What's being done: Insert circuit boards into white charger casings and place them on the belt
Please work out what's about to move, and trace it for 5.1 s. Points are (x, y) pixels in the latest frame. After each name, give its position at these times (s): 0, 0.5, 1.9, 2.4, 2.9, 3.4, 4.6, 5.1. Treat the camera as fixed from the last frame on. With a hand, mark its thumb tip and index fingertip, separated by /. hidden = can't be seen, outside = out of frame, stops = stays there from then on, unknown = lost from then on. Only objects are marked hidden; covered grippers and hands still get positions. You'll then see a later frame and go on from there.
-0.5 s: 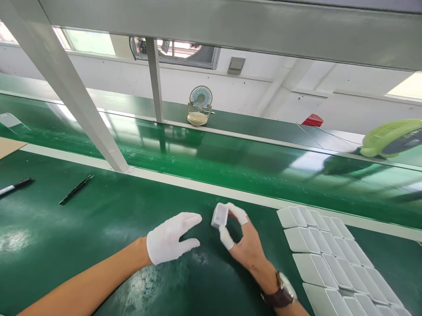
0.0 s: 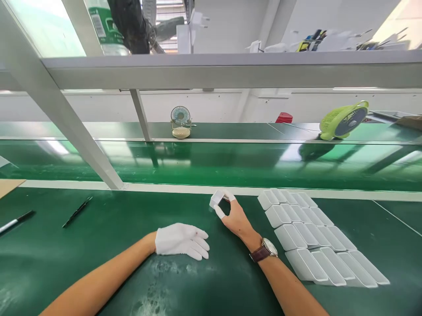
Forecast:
white charger casing: (217, 200) (214, 201) (173, 192) (175, 198) (180, 199) (182, 203) (184, 203) (185, 206)
left hand: (197, 229)/(207, 235) (187, 240)/(189, 218) (177, 196)/(177, 185) (186, 202)/(177, 193) (181, 208)/(184, 191) (185, 213)/(184, 198) (182, 210)/(187, 192) (184, 214)/(189, 197)
right hand: (217, 204)/(222, 188) (216, 207)/(218, 189) (202, 228)/(195, 225) unknown

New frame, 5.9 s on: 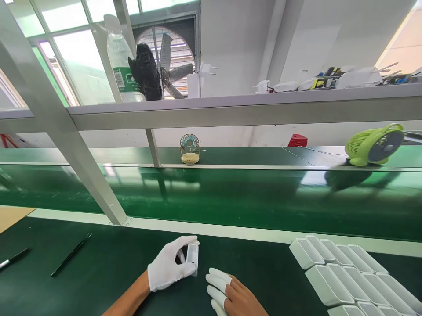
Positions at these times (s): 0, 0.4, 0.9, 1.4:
right hand: (214, 297)/(210, 297) (219, 299)/(208, 290) (217, 298)/(208, 293) (217, 298)/(205, 289)

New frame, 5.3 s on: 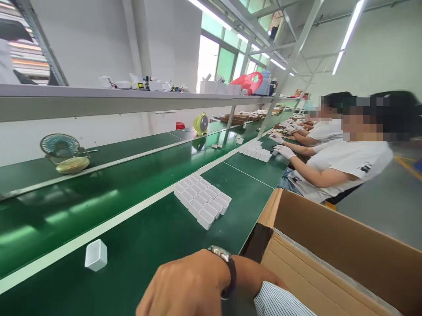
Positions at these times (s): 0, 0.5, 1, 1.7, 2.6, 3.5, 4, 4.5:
circuit board with wired white plug cap: (216, 146) (216, 146) (216, 146) (216, 146) (216, 146) (216, 146) (216, 146) (196, 156)

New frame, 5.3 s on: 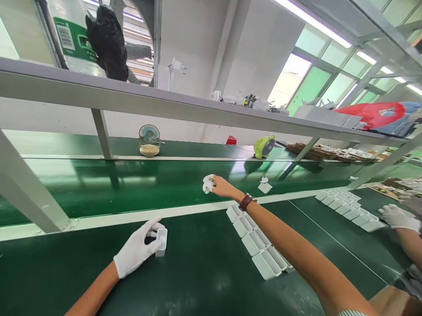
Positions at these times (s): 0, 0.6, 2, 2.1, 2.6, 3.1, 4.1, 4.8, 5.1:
white charger casing: (161, 241) (160, 241) (154, 253) (154, 253) (154, 253) (157, 259) (161, 266) stops
circuit board with wired white plug cap: (208, 184) (214, 269) (187, 264) (177, 271) (176, 268) (177, 257) (170, 264) stops
left hand: (158, 238)/(163, 219) (162, 250)/(161, 221) (159, 265)/(155, 230) (158, 265)/(154, 229) (159, 267)/(152, 229) (159, 270)/(157, 235) (166, 270)/(166, 246) stops
right hand: (206, 186)/(205, 184) (220, 282)/(221, 270) (189, 264)/(189, 245) (187, 267)/(181, 241) (192, 267)/(177, 244) (193, 262)/(184, 234) (187, 272)/(171, 254) (186, 273)/(173, 249) (186, 272)/(173, 247)

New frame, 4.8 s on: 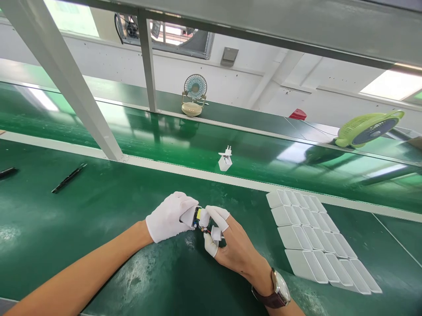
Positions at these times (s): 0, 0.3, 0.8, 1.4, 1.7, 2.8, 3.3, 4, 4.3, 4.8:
white charger casing: (189, 216) (190, 216) (189, 215) (189, 215) (190, 215) (191, 218) (191, 220) (189, 217) (190, 216) (175, 212)
circuit board with wired white plug cap: (204, 219) (203, 219) (203, 218) (202, 217) (202, 217) (203, 222) (204, 224) (202, 220) (202, 221) (193, 212)
left hand: (195, 219)/(198, 205) (193, 219)/(197, 204) (194, 220)/(197, 204) (194, 220)/(196, 203) (195, 219)/(197, 204) (195, 215)/(199, 217) (192, 218)/(200, 211) (192, 216)/(200, 205) (194, 223)/(201, 202) (188, 220)/(192, 209)
right hand: (212, 230)/(204, 206) (212, 230)/(205, 205) (211, 230)/(205, 205) (210, 228)/(205, 203) (208, 226)/(204, 203) (205, 228)/(202, 204) (206, 230)/(199, 208) (204, 228)/(204, 208) (204, 233)/(205, 204) (198, 227)/(187, 219)

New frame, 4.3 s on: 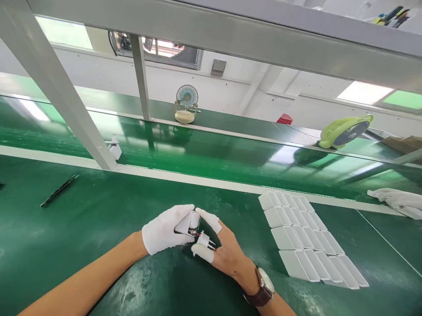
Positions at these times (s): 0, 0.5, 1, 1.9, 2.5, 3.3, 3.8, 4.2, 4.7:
white charger casing: (185, 223) (170, 220) (171, 214) (173, 214) (173, 215) (174, 214) (183, 219) (194, 213) (196, 220)
circuit board with wired white plug cap: (196, 227) (187, 219) (179, 212) (185, 219) (185, 220) (185, 220) (184, 210) (198, 197) hidden
left hand: (189, 230)/(194, 208) (182, 227)/(186, 216) (181, 228)/(186, 208) (180, 220)/(183, 206) (182, 223)/(183, 208) (183, 224)/(182, 208) (178, 227)/(178, 193) (187, 231)/(187, 200) (189, 224)/(194, 206)
right hand: (198, 239)/(198, 210) (192, 234)/(181, 226) (188, 234)/(178, 224) (189, 230)/(185, 214) (188, 229)/(185, 215) (188, 231)/(186, 216) (191, 225)/(181, 217) (201, 211)/(197, 203) (197, 214)/(186, 216)

